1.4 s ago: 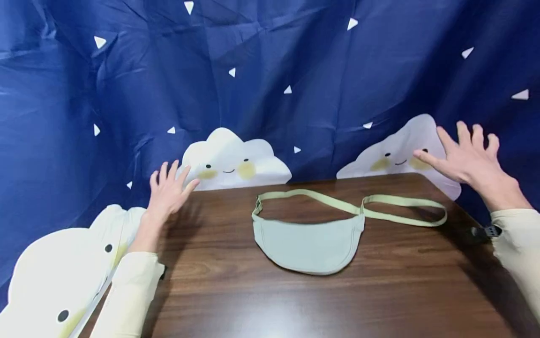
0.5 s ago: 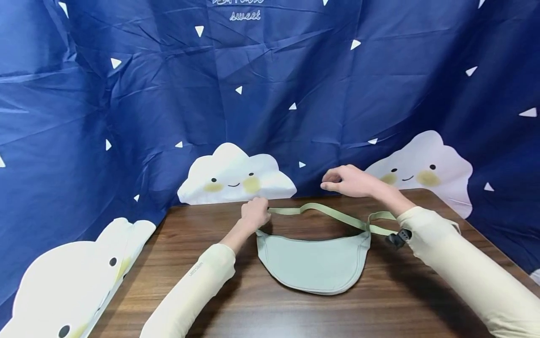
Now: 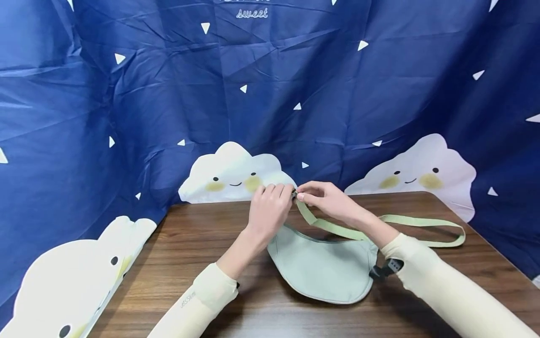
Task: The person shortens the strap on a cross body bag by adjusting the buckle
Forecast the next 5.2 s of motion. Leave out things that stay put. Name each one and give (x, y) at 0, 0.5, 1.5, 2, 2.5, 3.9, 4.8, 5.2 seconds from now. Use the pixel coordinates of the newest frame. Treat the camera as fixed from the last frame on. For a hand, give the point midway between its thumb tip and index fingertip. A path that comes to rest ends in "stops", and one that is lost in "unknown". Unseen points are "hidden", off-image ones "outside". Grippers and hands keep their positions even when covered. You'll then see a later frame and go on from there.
light green crossbody bag: (324, 269) (334, 275) (346, 287) (350, 292) (354, 294) (355, 287) (349, 291) (348, 292)
left hand: (294, 192) (311, 200) (314, 207) (315, 211) (314, 208) (301, 200) (319, 204) (321, 209)
right hand: (303, 194) (312, 202) (322, 203) (323, 209) (325, 210) (338, 198) (329, 205) (329, 207)

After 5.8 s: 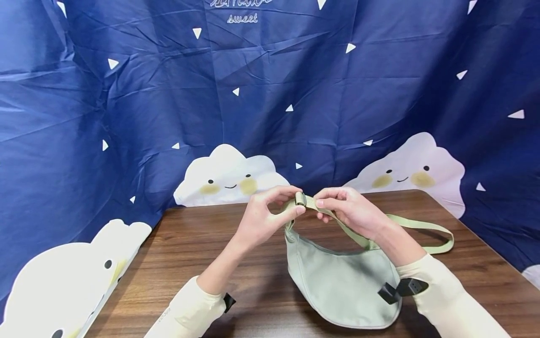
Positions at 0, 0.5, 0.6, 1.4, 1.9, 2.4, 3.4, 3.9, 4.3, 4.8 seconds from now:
light green crossbody bag: (343, 286) (343, 287) (344, 287) (344, 289) (351, 290) (356, 286) (350, 291) stops
right hand: (319, 205) (318, 205) (320, 205) (317, 207) (326, 201) (340, 191) (319, 209) (319, 209) (315, 210) (318, 206)

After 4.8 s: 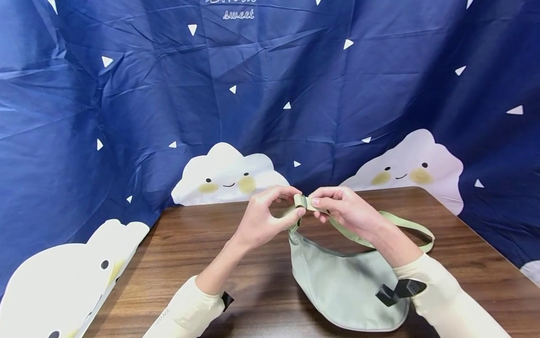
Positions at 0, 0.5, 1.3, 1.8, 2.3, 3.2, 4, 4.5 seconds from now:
right hand: (316, 205) (319, 204) (321, 206) (316, 209) (331, 196) (341, 185) (337, 189) (322, 208)

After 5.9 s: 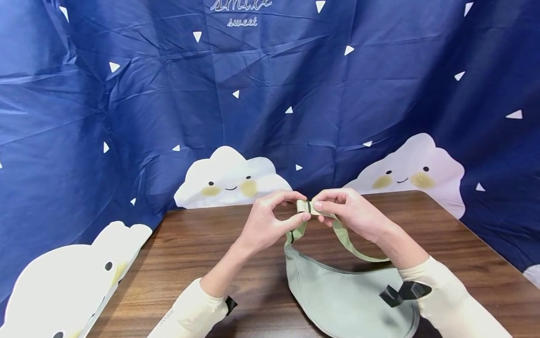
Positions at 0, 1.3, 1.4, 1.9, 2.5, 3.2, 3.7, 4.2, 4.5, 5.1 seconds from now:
light green crossbody bag: (351, 301) (349, 301) (349, 301) (351, 302) (366, 305) (360, 305) stops
right hand: (320, 209) (318, 212) (318, 213) (327, 202) (342, 192) (324, 209) (316, 211) (318, 209) stops

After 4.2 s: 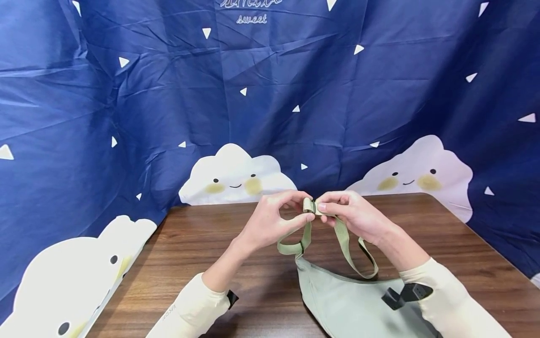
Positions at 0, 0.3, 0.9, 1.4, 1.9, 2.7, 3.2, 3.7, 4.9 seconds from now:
right hand: (325, 209) (328, 207) (328, 210) (325, 215) (325, 211) (338, 196) (324, 209) (323, 209) (325, 213)

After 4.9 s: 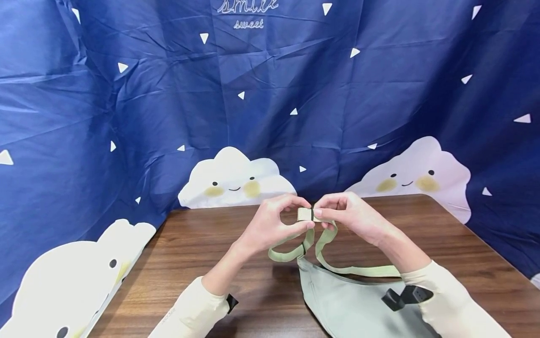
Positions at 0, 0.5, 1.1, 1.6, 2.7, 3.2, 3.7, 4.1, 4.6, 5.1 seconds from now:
light green crossbody bag: (363, 309) (363, 309) (363, 308) (363, 308) (369, 306) (335, 292) stops
left hand: (316, 216) (316, 216) (317, 216) (317, 216) (315, 236) (288, 231) (310, 212) (316, 214) stops
right hand: (322, 215) (323, 215) (322, 217) (327, 214) (359, 186) (377, 177) (328, 211) (326, 215) (323, 213) (322, 214)

